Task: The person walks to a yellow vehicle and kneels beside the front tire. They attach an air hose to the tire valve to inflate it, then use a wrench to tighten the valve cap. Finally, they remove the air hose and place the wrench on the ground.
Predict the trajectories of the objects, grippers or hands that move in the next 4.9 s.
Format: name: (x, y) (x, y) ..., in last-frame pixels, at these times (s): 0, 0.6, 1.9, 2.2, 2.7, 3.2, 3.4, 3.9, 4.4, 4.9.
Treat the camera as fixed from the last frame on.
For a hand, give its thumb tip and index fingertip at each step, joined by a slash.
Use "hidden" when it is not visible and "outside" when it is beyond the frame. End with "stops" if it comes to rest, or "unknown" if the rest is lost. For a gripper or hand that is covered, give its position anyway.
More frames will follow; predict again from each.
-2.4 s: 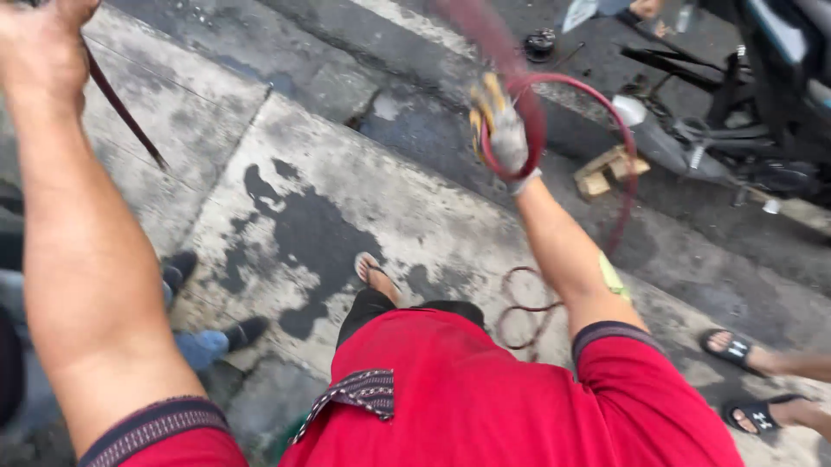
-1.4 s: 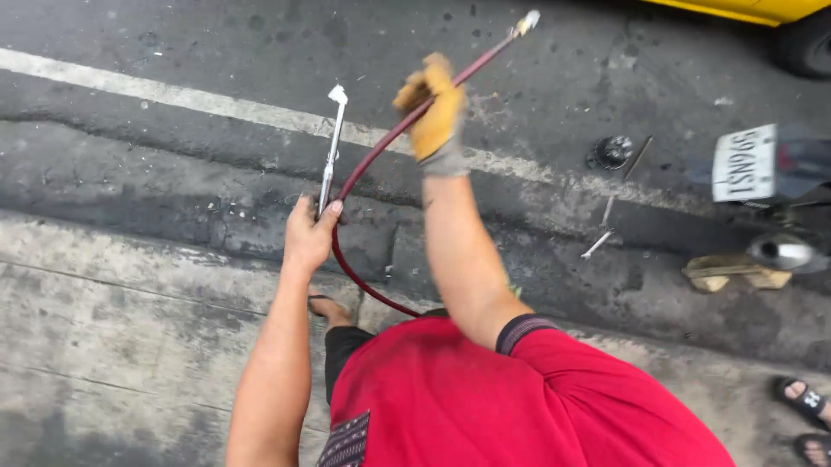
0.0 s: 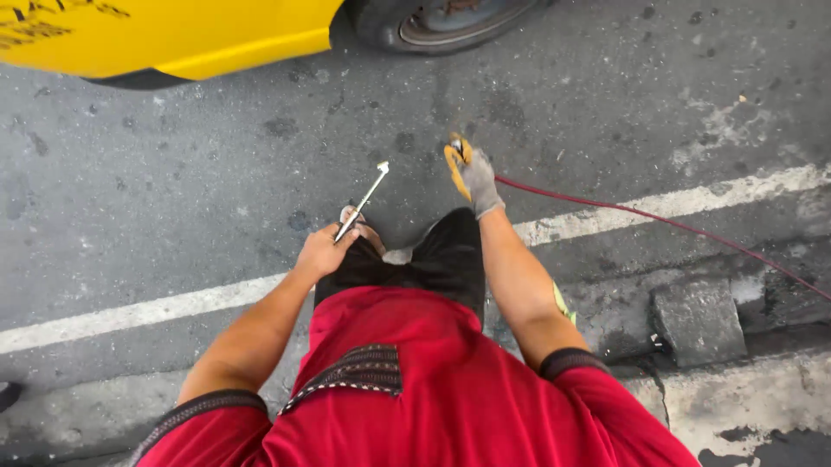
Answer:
red air hose: (623, 209) (501, 131) stops
chrome tire pressure gauge: (360, 208) (390, 100) (389, 105) (401, 110) (409, 100) (395, 100) (394, 100) (397, 102) (397, 101) (421, 92)
left hand: (355, 230)/(344, 243) (390, 105)/(388, 116) (389, 114)/(386, 117) (401, 117)/(399, 116) (410, 111)/(406, 100) (396, 112)/(391, 101) (395, 112)/(391, 101) (398, 113)/(395, 104) (398, 112)/(394, 102) (424, 106)/(417, 90)
right hand: (445, 149)/(462, 148) (427, 23)/(410, 36) (434, 59)/(434, 59) (419, 126)/(421, 128) (421, 53)/(423, 49) (419, 29)/(416, 31) (419, 27)/(418, 32) (416, 34)/(417, 31) (419, 32)/(419, 35) (426, 55)/(422, 53)

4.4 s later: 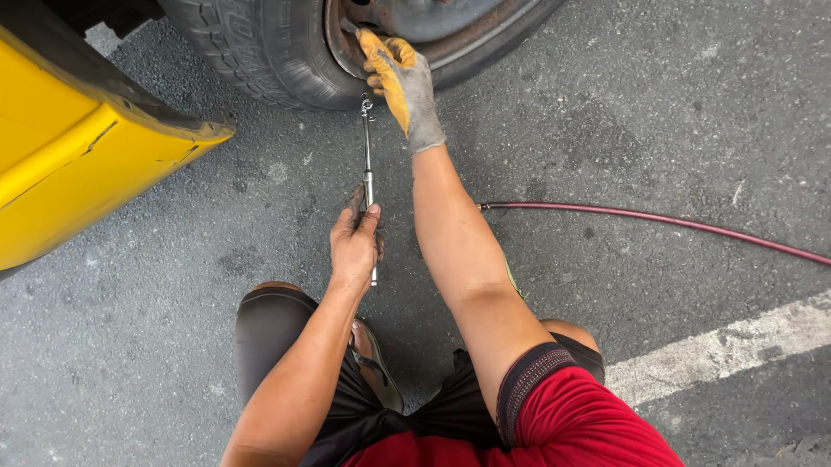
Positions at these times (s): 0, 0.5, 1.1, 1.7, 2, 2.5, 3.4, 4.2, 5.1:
red air hose: (636, 214) (636, 214) (636, 214) (636, 214) (636, 214) (659, 200) (587, 243) (542, 222) (526, 212)
chrome tire pressure gauge: (369, 185) (407, 157) (421, 136) (424, 128) (414, 122) (412, 188) hidden outside outside
left hand: (374, 208)/(366, 189) (421, 184)/(400, 156) (436, 155)/(419, 139) (441, 143)/(433, 131) (426, 142)/(414, 125) (429, 207)/(426, 215) unknown
right hand: (364, 38)/(372, 49) (393, 81)/(385, 81) (396, 53)/(383, 48) (397, 43)/(384, 37) (429, 61)/(411, 67) (484, 195)/(487, 187) (400, 60)/(409, 38) (419, 35)/(407, 20) (398, 33)/(380, 26)

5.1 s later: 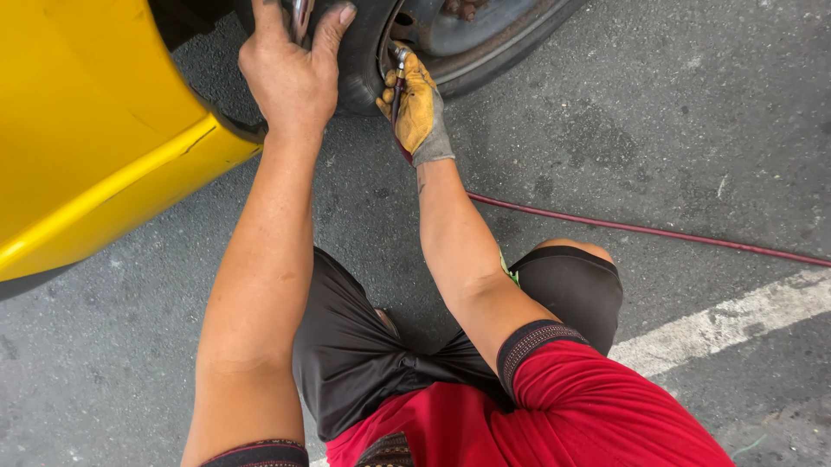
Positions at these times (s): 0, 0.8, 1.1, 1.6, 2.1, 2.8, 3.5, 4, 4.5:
red air hose: (552, 214) (581, 205) (596, 208) (617, 212) (609, 214) (614, 215) (611, 200) stops
chrome tire pressure gauge: (301, 16) outside outside (300, 2) stops

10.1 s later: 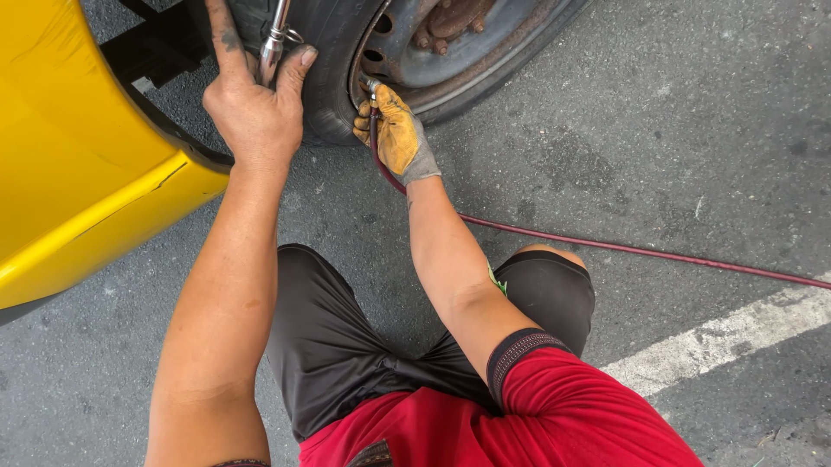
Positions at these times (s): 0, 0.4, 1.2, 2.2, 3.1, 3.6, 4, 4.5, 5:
red air hose: (541, 235) (541, 234) (540, 235) (536, 232) (520, 232) (522, 230) (519, 230) (531, 233) (534, 233)
chrome tire pressure gauge: (271, 52) (271, 52) (267, 50) (264, 47) (245, 53) (246, 55) (255, 56) (260, 54) (263, 54)
left hand: (306, 46)/(206, 0) (306, 45)/(205, 1) (303, 45)/outside (304, 42)/outside (291, 51)/(250, 35) (295, 54)/(242, 42) (302, 48)/(200, 1) (303, 46)/outside (306, 45)/outside
right hand: (380, 85)/(373, 100) (381, 84)/(373, 102) (380, 84)/(371, 98) (379, 85)/(366, 83) (371, 91)/(356, 93) (372, 90)/(358, 92) stops

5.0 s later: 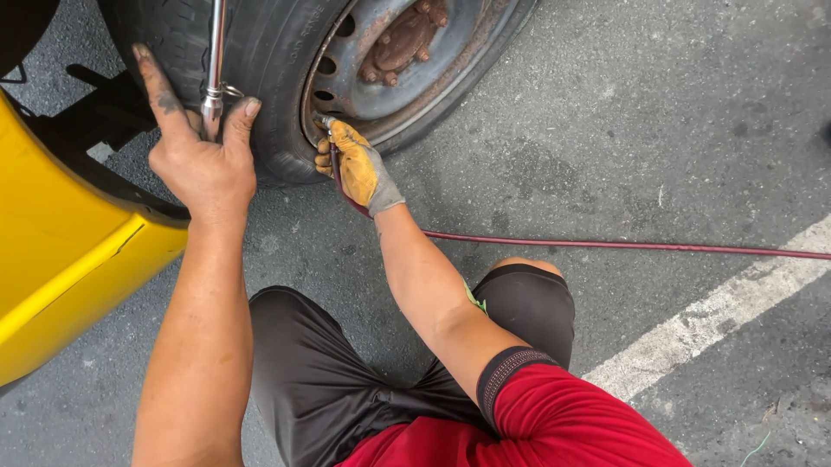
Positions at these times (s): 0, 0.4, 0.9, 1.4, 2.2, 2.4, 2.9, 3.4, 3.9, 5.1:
left hand: (254, 92)/(135, 61) (253, 92)/(135, 62) (251, 88)/(153, 64) (251, 84)/(165, 61) (252, 87)/(168, 63) (251, 85)/(155, 62) (249, 80)/(145, 59) (245, 82)/(141, 58) (249, 82)/(135, 58) (250, 83)/(153, 58)

